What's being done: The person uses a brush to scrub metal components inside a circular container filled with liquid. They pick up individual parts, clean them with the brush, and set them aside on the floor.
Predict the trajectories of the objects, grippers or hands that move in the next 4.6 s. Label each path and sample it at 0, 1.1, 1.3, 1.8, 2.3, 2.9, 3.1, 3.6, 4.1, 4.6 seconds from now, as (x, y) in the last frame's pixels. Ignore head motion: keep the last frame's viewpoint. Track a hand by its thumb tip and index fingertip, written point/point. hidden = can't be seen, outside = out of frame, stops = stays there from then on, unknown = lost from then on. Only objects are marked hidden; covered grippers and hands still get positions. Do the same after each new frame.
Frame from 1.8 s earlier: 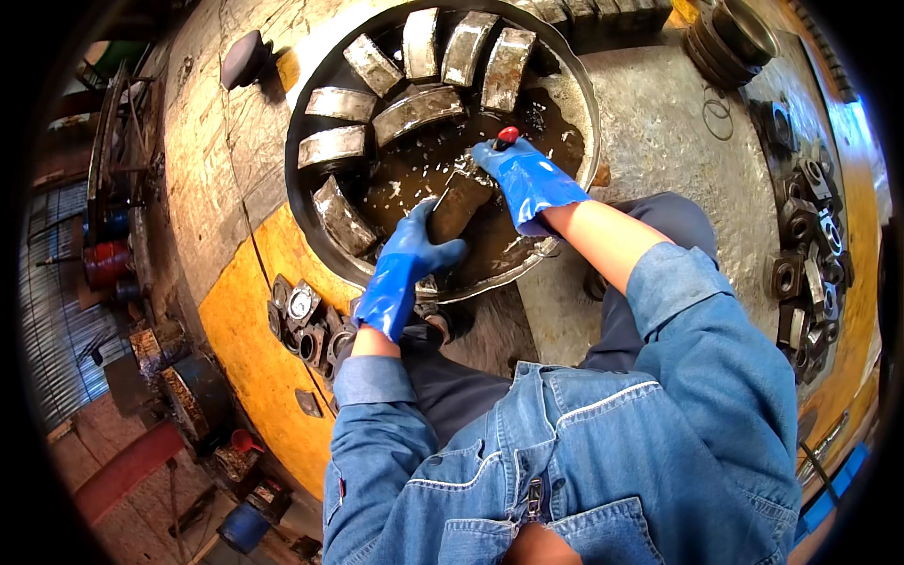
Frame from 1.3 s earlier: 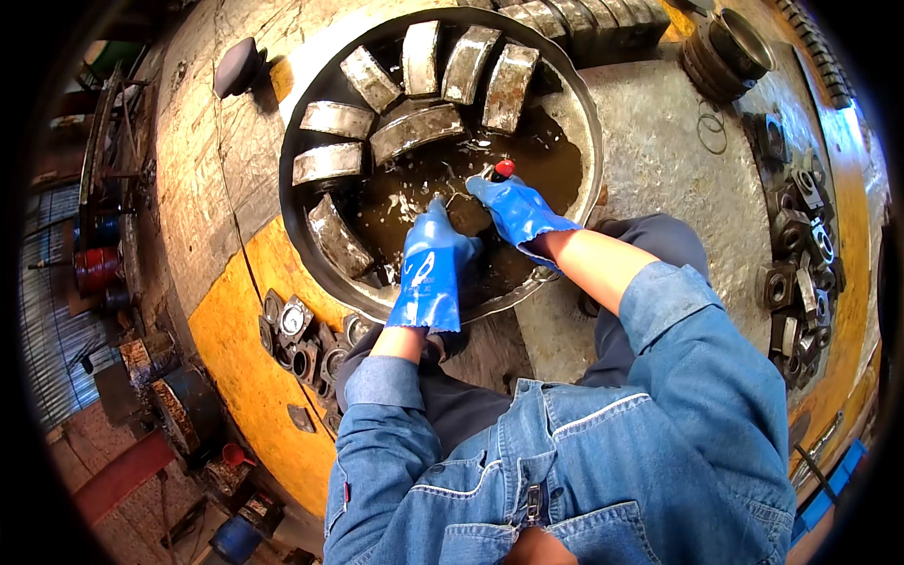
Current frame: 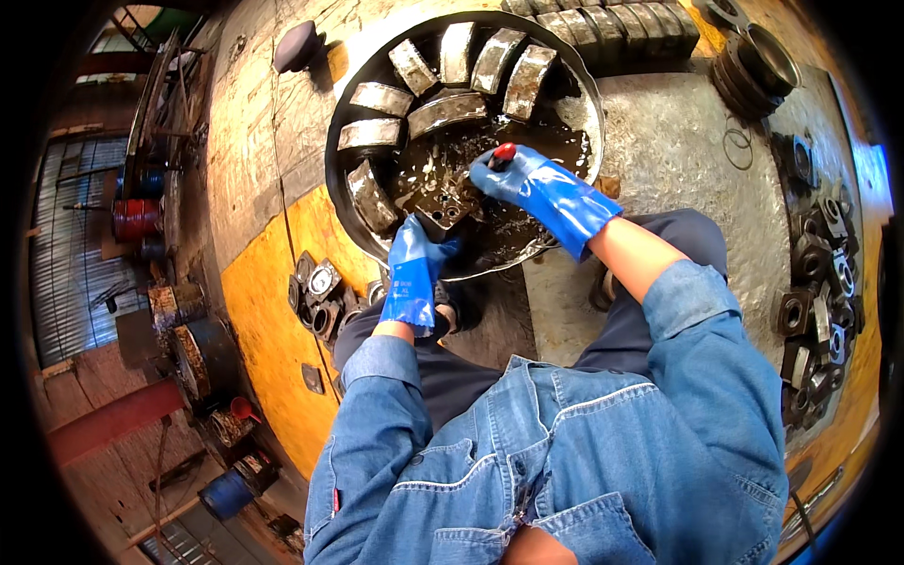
red-tipped cleaning brush: (492, 164) (482, 167) (493, 160) (450, 170) (475, 182) (470, 145) (453, 167) (452, 166) (471, 150) (460, 153)
right hand: (480, 166)/(490, 173) (468, 173)/(469, 168) (476, 170)/(481, 166) (438, 177)/(446, 176) (476, 198)/(488, 200) (454, 149)/(470, 160) (440, 169)/(451, 175) (447, 173)/(463, 178) (470, 163)/(478, 160) (444, 158)/(451, 168)

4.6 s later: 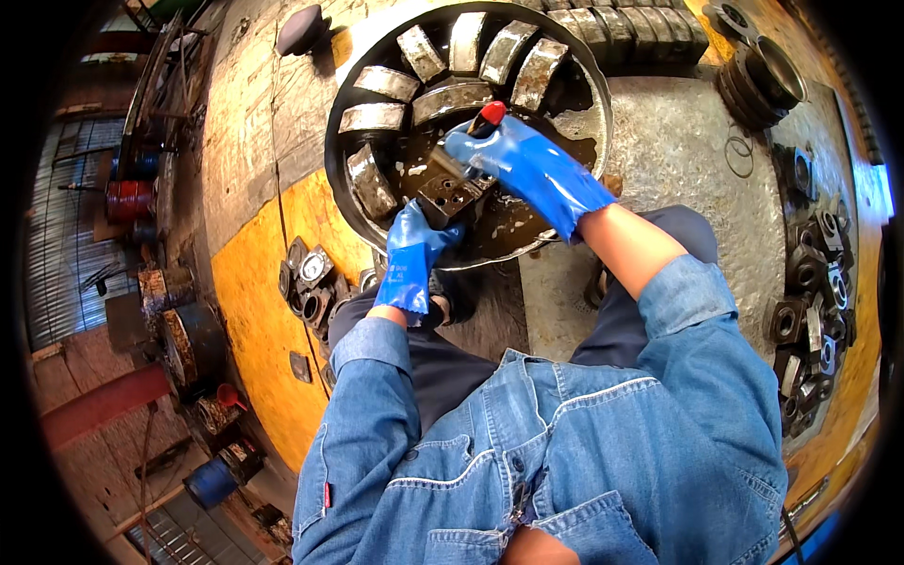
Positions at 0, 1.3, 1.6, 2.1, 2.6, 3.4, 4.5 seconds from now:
red-tipped cleaning brush: (470, 138) (484, 125) (465, 138) (494, 148) (471, 137) (479, 159) (506, 146)
right hand: (454, 142)/(459, 153) (479, 129)/(483, 136) (450, 146)/(463, 155) (492, 166)/(500, 166) (456, 144)/(464, 148) (482, 163)/(490, 162) (501, 148)/(508, 154)

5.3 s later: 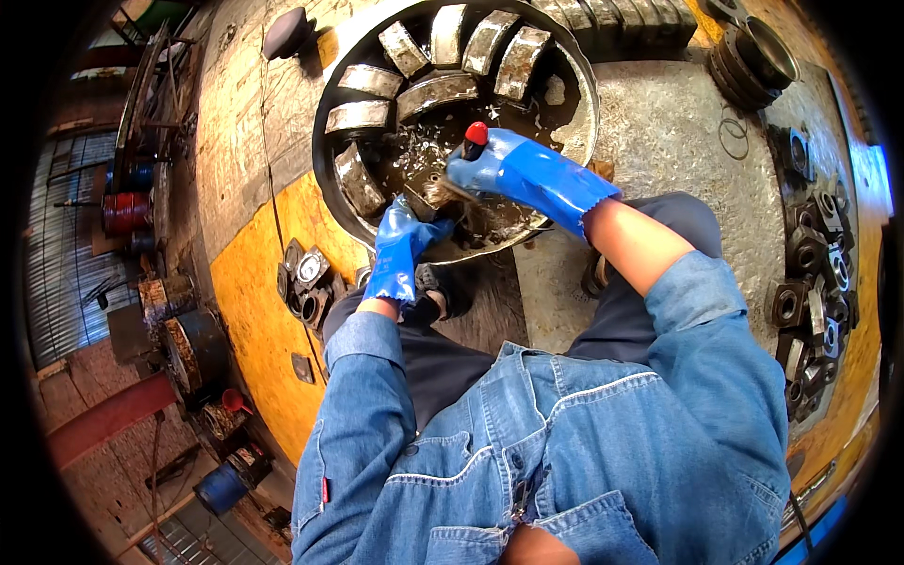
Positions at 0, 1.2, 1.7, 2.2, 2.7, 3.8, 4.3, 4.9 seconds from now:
red-tipped cleaning brush: (463, 161) hidden (550, 98) (550, 98) (550, 98) hidden hidden hidden
curved metal block with holes: (432, 202) (459, 156) (456, 168) (459, 171) (477, 197) (484, 221) stops
left hand: (455, 217)/(437, 191) (472, 182)/(460, 184) (455, 174)/(452, 189) (456, 178)/(460, 195) (449, 181)/(443, 154) (426, 175)/(456, 150) (432, 162)/(461, 144) (430, 163)/(458, 144)
right hand: (458, 165)/(465, 170) (521, 136)/(523, 131) (494, 216)/(505, 206) (492, 214)/(473, 214) (449, 174)/(459, 183) (447, 210)/(474, 193) (442, 214)/(473, 194) (434, 229)/(475, 190)

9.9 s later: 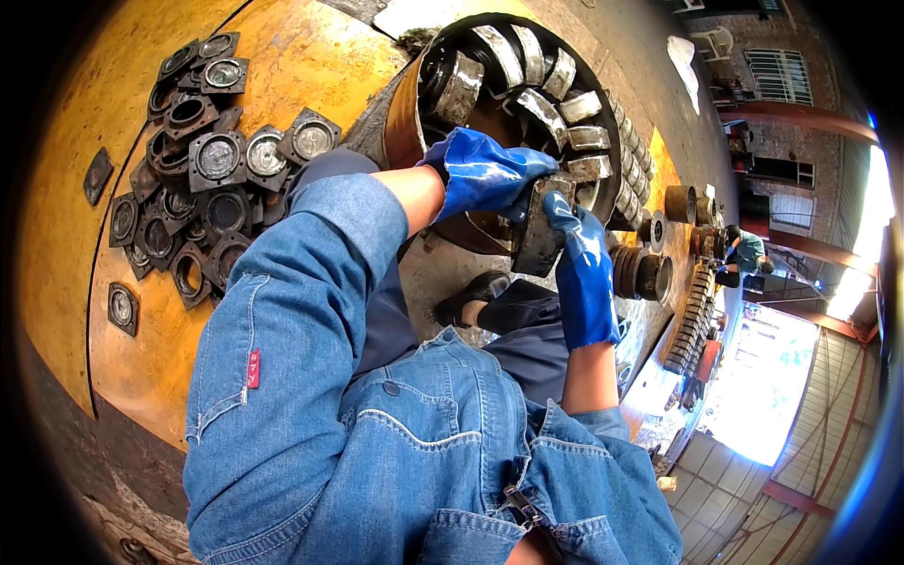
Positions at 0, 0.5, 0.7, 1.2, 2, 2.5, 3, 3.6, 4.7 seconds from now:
curved metal block with holes: (542, 226) (541, 224) (542, 225) (542, 224) (544, 224) (541, 227) (532, 175) (544, 150) hidden
left hand: (558, 172)/(560, 192) (547, 189)/(556, 192) (548, 188)/(557, 191) (551, 175)/(559, 190) (555, 171)/(558, 192) (551, 173)/(558, 190) (512, 132)/(514, 154) (532, 114)/(505, 116) (589, 237)/(572, 234)
right hand: (564, 204)/(564, 210) (565, 203)/(561, 218) (565, 204)/(561, 220) (568, 204)/(562, 219) (566, 202)/(563, 218) (562, 205)/(562, 212) (537, 208)/(544, 198) (579, 205)/(546, 189) (637, 284)/(645, 283)

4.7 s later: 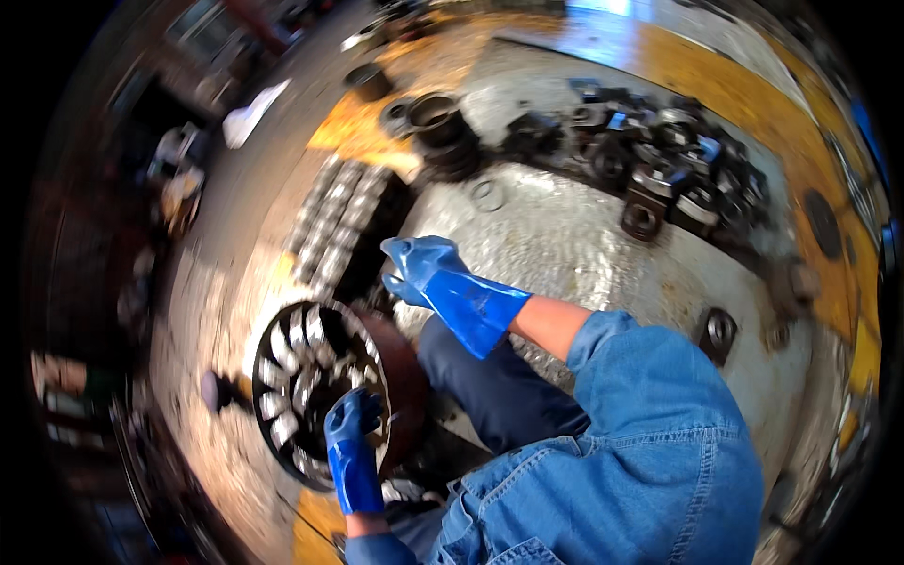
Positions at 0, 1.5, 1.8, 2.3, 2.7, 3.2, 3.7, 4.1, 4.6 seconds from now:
curved metal block: hidden (308, 457) (317, 439) (329, 423) (334, 435) (334, 435) (335, 425) (325, 441) (325, 447)
bent metal hook rod: hidden hidden hidden hidden (342, 390) (346, 425) (362, 399) (355, 414) (366, 418)
left hand: (354, 392)/(366, 388) (337, 451)/(336, 459) (345, 439)/(348, 450) (357, 423)/(344, 436) (332, 438)/(350, 437) (325, 434)/(336, 428) (367, 425)/(343, 440) (351, 443)/(339, 448) (350, 449)/(340, 452)
right hand: (393, 275)/(396, 245) (371, 393)/(378, 378) (418, 431)/(413, 409) (417, 417)/(416, 414) (342, 361)/(352, 364) (367, 417)/(346, 403) (388, 393)/(384, 385) (375, 405)/(377, 402) (385, 406)/(384, 403)

